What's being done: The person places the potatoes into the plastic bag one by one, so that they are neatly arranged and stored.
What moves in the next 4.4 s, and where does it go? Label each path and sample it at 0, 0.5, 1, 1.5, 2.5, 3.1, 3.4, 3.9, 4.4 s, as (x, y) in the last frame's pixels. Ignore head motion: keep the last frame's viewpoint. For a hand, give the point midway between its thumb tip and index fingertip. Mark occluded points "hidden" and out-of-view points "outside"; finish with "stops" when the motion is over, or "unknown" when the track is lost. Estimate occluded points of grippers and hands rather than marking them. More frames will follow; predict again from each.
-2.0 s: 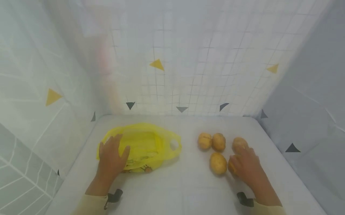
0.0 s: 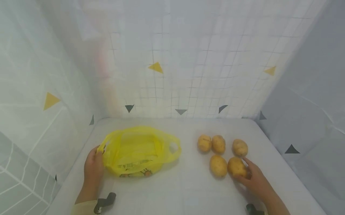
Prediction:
yellow-brown potato: (237, 168) (236, 167) (236, 167) (239, 166) (243, 164) (238, 158) (235, 155) (229, 152) (224, 148)

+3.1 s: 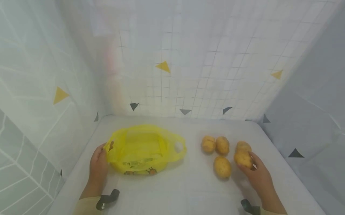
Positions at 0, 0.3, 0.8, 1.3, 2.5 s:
yellow-brown potato: (243, 159) (240, 157) (234, 153) (229, 149) (216, 140)
right hand: (249, 156) (245, 154) (238, 150) (233, 146) (219, 137)

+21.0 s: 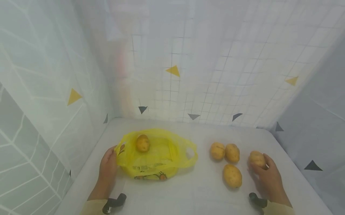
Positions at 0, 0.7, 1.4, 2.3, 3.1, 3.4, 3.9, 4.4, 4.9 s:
yellow-brown potato: (257, 160) (257, 159) hidden (248, 155) (238, 149) (232, 148) (225, 146) (220, 145) (217, 145)

